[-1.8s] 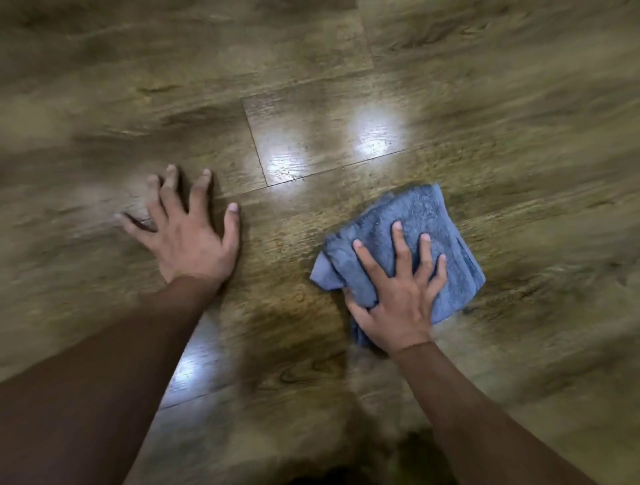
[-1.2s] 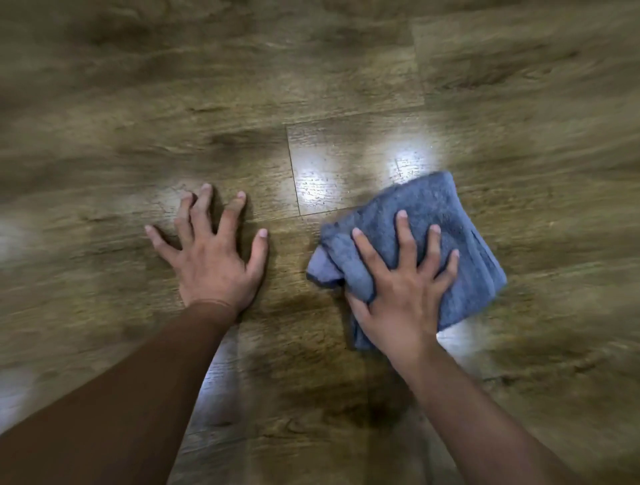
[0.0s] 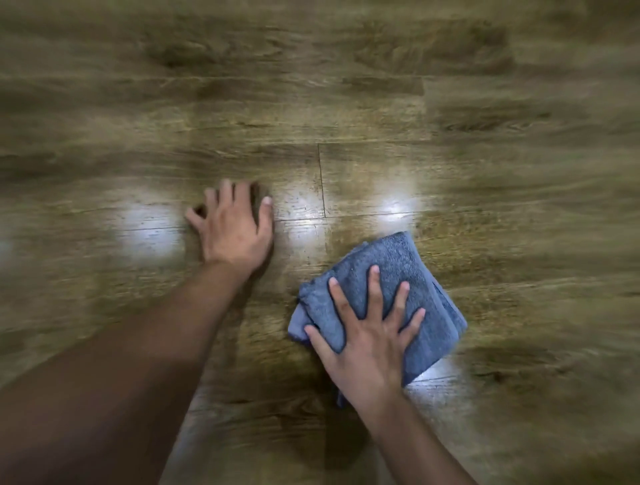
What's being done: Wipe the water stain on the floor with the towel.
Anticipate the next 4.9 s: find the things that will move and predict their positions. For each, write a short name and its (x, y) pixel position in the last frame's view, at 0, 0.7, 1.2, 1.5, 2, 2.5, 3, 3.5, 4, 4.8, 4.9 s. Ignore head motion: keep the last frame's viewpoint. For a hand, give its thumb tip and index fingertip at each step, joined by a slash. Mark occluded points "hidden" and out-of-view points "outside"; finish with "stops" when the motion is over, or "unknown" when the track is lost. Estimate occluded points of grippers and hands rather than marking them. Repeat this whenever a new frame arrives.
blue towel: (380, 312) (329, 120) (336, 207) (337, 231) (324, 212) (261, 102) (263, 199) (259, 199) (229, 96) (239, 198) (226, 151)
left hand: (257, 197)/(241, 184) (232, 189)/(216, 169) (227, 184)/(215, 169) (231, 184)/(216, 170) (148, 169)/(137, 155) (143, 174)/(125, 157) (141, 172)/(123, 156) (136, 170)/(124, 155) (136, 168)/(125, 154) (127, 178)/(124, 152) (128, 180)/(124, 151)
right hand: (311, 324)/(335, 283) (268, 130)/(286, 99) (288, 259)/(286, 220) (275, 281)/(285, 235) (251, 235)/(272, 198) (192, 122)/(212, 89) (220, 262)/(206, 216) (199, 238)/(201, 196) (175, 129)/(177, 95) (178, 225)/(184, 187) (162, 180)/(173, 147)

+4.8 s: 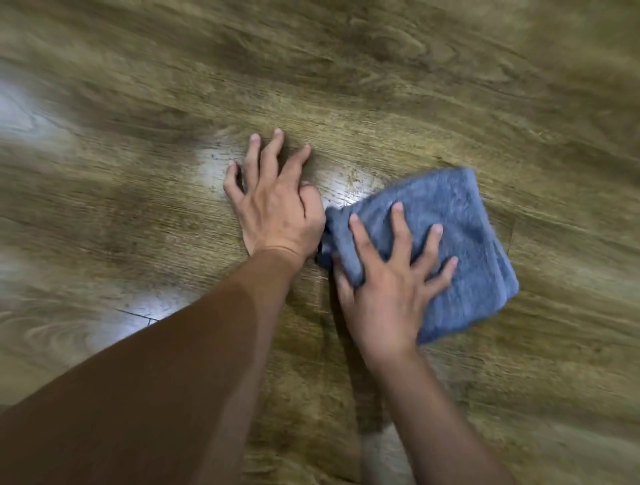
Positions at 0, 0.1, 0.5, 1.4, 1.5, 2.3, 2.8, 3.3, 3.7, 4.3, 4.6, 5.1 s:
blue towel: (422, 254) (422, 191) (421, 131) (351, 275) (353, 196) (328, 321) (354, 161) (423, 386) outside outside outside outside
left hand: (306, 186)/(302, 147) (306, 189)/(301, 146) (241, 189)/(188, 142) (222, 181)/(179, 144) (219, 181)/(179, 144) (208, 181)/(181, 147) (209, 184)/(182, 147) (359, 239)/(349, 192) (554, 291)/(556, 246) (552, 278)/(548, 232) (547, 284)/(547, 235) (611, 315)/(603, 231)
right hand: (337, 255)/(355, 211) (335, 196)/(356, 159) (339, 134)/(357, 102) (277, 301)/(282, 250) (274, 220)/(286, 176) (263, 374)/(261, 329) (278, 185)/(288, 143) (359, 437)/(357, 378) (582, 483)/(592, 441) (618, 256)/outside (570, 373)/(593, 329) outside

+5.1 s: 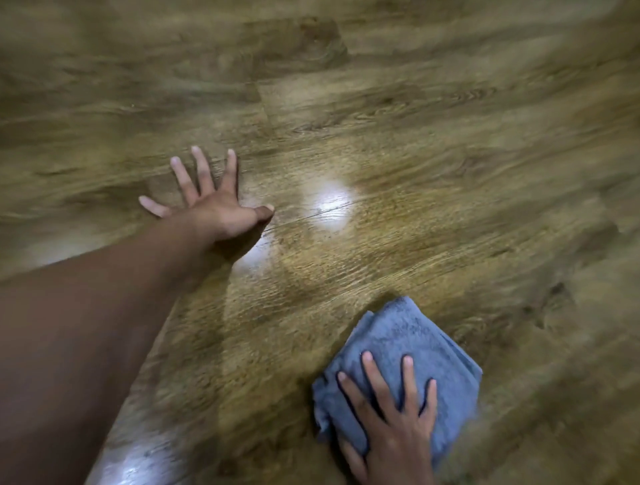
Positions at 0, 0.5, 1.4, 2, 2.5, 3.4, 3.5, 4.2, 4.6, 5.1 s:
blue towel: (398, 385) (374, 181) (334, 42) (339, 91) (380, 169) (421, 76) (422, 85) (520, 367) (627, 383) (562, 319)
left hand: (278, 209)/(231, 152) (247, 160)/(220, 145) (244, 125)/(222, 94) (245, 121)/(223, 93) (313, 67)/(304, 53) (331, 73)/(321, 60) (334, 71)/(330, 59) (498, 261)/(499, 239) stops
right hand: (336, 431)/(341, 372) (308, 192)/(325, 162) (275, 45)/(287, 25) (285, 117)/(291, 83) (332, 196)/(344, 157) (371, 89)/(387, 61) (372, 111)/(388, 80) (456, 388)/(487, 346) (567, 356)/(603, 341) (503, 319)/(522, 290)

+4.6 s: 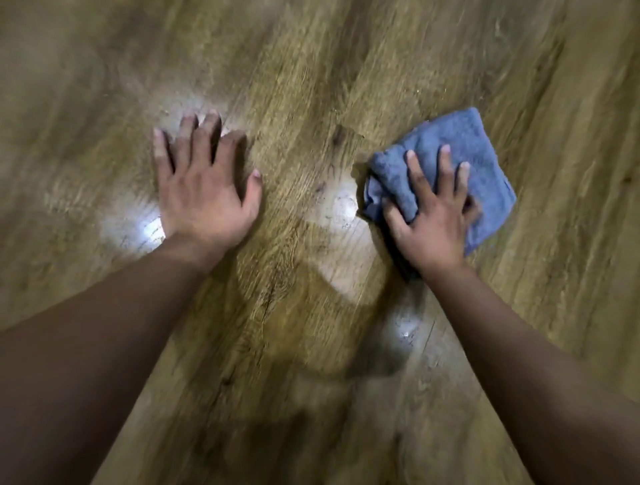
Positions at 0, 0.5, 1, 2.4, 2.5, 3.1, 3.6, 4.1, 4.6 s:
blue towel: (442, 188) (351, 177) (448, 245) (500, 284) (471, 309) (532, 314) (445, 324) (520, 200) (558, 93)
left hand: (252, 170)/(231, 136) (247, 170)/(232, 133) (249, 169)/(232, 134) (402, 270)/(359, 187) (402, 273)/(359, 189) (387, 283)/(359, 188) (375, 247)/(354, 180) (396, 118)/(376, 77) (400, 57)/(383, 26)
right hand: (384, 203)/(409, 156) (297, 228)/(297, 176) (393, 269)/(407, 223) (443, 286)/(457, 244) (405, 335)/(416, 290) (479, 285)/(507, 254) (392, 364)/(401, 313) (475, 170)/(502, 151) (518, 64)/(542, 53)

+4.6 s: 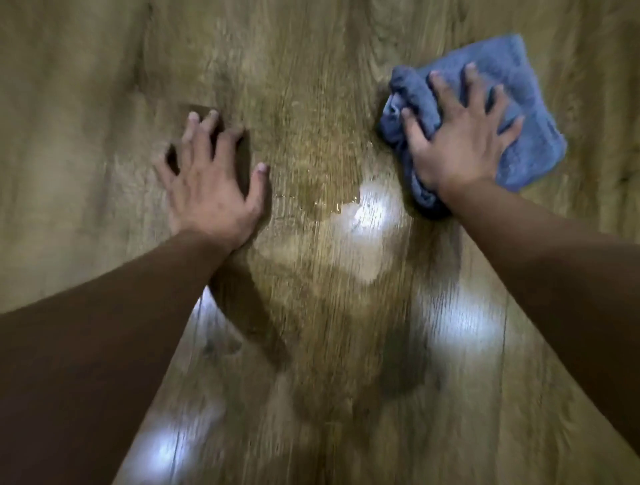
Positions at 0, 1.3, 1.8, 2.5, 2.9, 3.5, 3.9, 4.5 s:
blue towel: (472, 122) (414, 218) (398, 146) (459, 177) (372, 138) (462, 200) (374, 106) (437, 192)
left hand: (257, 162)/(233, 131) (255, 159)/(233, 129) (255, 158)/(233, 129) (250, 158)/(229, 128) (246, 159)/(232, 127) (240, 161)/(232, 130) stops
right hand: (406, 111)/(439, 78) (350, 248)/(336, 191) (337, 123)/(354, 75) (409, 142)/(431, 103) (313, 135)/(323, 84) (409, 166)/(427, 127) (310, 91)/(328, 39) (382, 157)/(398, 112)

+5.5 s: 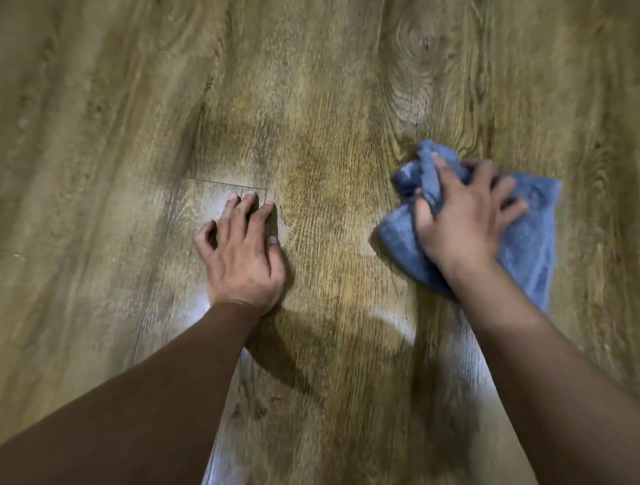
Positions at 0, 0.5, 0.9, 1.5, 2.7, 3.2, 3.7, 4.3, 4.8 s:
blue towel: (474, 226) (399, 316) (476, 245) (346, 295) (320, 248) (249, 356) (218, 453) (145, 342) outside
left hand: (270, 240)/(265, 207) (267, 239)/(263, 207) (268, 237)/(263, 209) (247, 233)/(254, 210) (97, 326)/(65, 311) (96, 324)/(65, 310) (64, 371)/(6, 333) outside outside
right hand: (412, 193)/(430, 155) (335, 322)/(333, 265) (425, 213)/(447, 177) (285, 283)/(297, 236) (270, 237)/(280, 194) (189, 369)/(193, 312) (155, 467)/(158, 400) (77, 341)/(85, 291) outside

